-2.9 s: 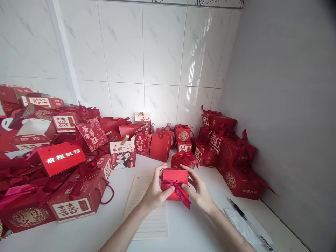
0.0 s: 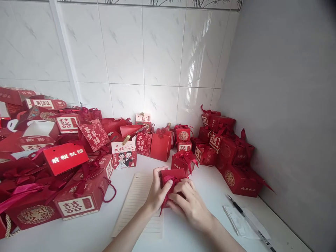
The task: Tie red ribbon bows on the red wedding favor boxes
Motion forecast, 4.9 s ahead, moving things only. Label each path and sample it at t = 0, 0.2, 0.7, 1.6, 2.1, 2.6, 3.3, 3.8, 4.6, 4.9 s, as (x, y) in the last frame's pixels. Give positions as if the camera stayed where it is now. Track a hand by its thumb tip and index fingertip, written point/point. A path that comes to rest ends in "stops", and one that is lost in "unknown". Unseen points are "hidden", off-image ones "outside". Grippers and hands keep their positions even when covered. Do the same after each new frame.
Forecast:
red favor box with gold emblem: (173, 185) (172, 186) (174, 190) (176, 204) (180, 211) (181, 213) (181, 225) (183, 231) (181, 214) (179, 212)
red satin ribbon: (170, 184) (168, 184) (178, 182) (184, 191) (185, 195) (189, 200) (194, 211) (194, 216) (193, 205) (191, 205)
left hand: (169, 179)/(165, 170) (170, 180)/(166, 172) (167, 175)/(165, 172) (173, 178)/(178, 182) (176, 190)/(182, 191) (176, 191)/(178, 196) (178, 199)/(182, 201) (177, 207)/(184, 214) (176, 189)/(180, 192) (176, 187)/(178, 193)
right hand: (170, 199)/(168, 199) (172, 200)/(168, 202) (189, 185)/(186, 188) (180, 186)/(178, 188) (180, 182)/(180, 188) (188, 196)/(185, 199) (185, 196)/(184, 204) (184, 193)/(184, 201) (180, 189)/(182, 195) (181, 184)/(182, 191)

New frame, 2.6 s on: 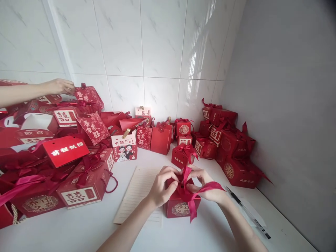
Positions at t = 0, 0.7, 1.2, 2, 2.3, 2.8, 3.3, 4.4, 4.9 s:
red favor box with gold emblem: (182, 201) (181, 212) (183, 217) (181, 202) (180, 200) (179, 197) (178, 195) (177, 190) (178, 178)
red satin ribbon: (190, 189) (194, 199) (195, 204) (194, 194) (192, 194) (192, 192) (202, 190) (213, 172) (175, 176)
left hand: (177, 181)/(179, 185) (179, 189)/(183, 191) (178, 196)/(184, 202) (177, 179)/(181, 182) (177, 178)/(179, 183) (174, 175)/(175, 178) (172, 169)/(170, 174) (180, 181)/(178, 160) (173, 178)/(169, 161)
right hand: (189, 185)/(186, 188) (186, 186)/(185, 193) (185, 183)/(185, 190) (181, 179)/(183, 185) (182, 175)/(183, 181) (179, 179)/(181, 182) (192, 175)/(194, 181) (265, 160)/(256, 160) (176, 187)/(184, 161)

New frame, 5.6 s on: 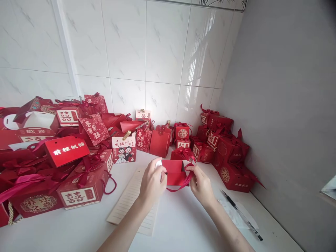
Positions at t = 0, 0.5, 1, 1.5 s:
red satin ribbon: (186, 181) (188, 183) (184, 173) (185, 182)
left hand: (161, 173)/(166, 176) (163, 178)/(171, 174) (164, 178)/(172, 159) (158, 169)/(165, 168)
right hand: (194, 177)/(185, 171) (195, 175)/(185, 172) (188, 181)/(178, 176) (193, 179)/(186, 180)

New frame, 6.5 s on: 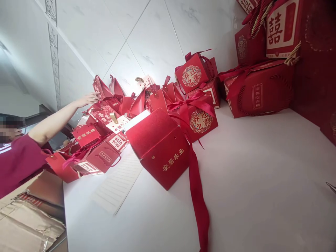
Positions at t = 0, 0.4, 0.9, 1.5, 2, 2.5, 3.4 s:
left hand: (118, 111)/(125, 103) (132, 177)/(140, 164) unknown

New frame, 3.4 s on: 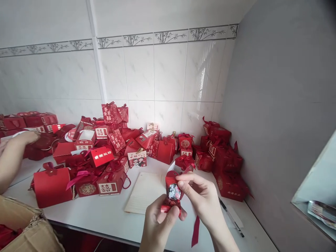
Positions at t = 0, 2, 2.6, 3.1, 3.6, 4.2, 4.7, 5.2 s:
red favor box with gold emblem: (173, 178) (173, 178) (178, 183) (175, 187) (176, 182) (182, 185) (180, 184) (181, 178)
small red and black candy packet: (174, 193) (137, 141) (110, 143) (164, 165) (178, 157) (200, 160) (208, 193) (192, 196)
right hand: (179, 181)/(175, 181) (140, 146)/(146, 146) (118, 148)/(125, 150) (170, 166)/(172, 169) (183, 159)/(184, 158) (204, 160)/(207, 162) (208, 190)/(213, 190) (183, 191)/(177, 192)

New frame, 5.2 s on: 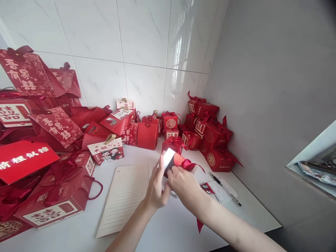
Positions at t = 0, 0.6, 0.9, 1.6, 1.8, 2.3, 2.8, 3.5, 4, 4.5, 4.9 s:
red favor box with gold emblem: (180, 168) (167, 168) (169, 165) (167, 168) (173, 170) (177, 174) (180, 176) (175, 171) (172, 177) (171, 189) (172, 201)
small red and black candy packet: (208, 190) (208, 190) (208, 190) (208, 190) (208, 190) (208, 190) (208, 190) (208, 190) (204, 188) (202, 165) (175, 175)
larger red-orange snack packet: (187, 170) (199, 166) (198, 173) (196, 174) (186, 164) (196, 162) (192, 170) (177, 173) (177, 173) (177, 173) hidden
left hand: (168, 178)/(160, 154) (160, 173)/(152, 149) (161, 172)/(154, 148) (164, 172)/(156, 150) (164, 176)/(158, 152) (163, 180)/(162, 155) (166, 181)/(164, 155) (164, 172)/(158, 148) (160, 167)/(160, 150) (157, 164)/(164, 154) (157, 163)/(161, 165)
right hand: (181, 181)/(173, 184) (207, 161)/(199, 162) (213, 167)/(204, 165) (206, 175)/(204, 174) (195, 160)/(197, 167) (202, 167)/(209, 171) (198, 174)/(204, 178) (188, 158)/(192, 166) (209, 191)/(201, 186) (200, 169)/(199, 161) (177, 179)/(177, 161)

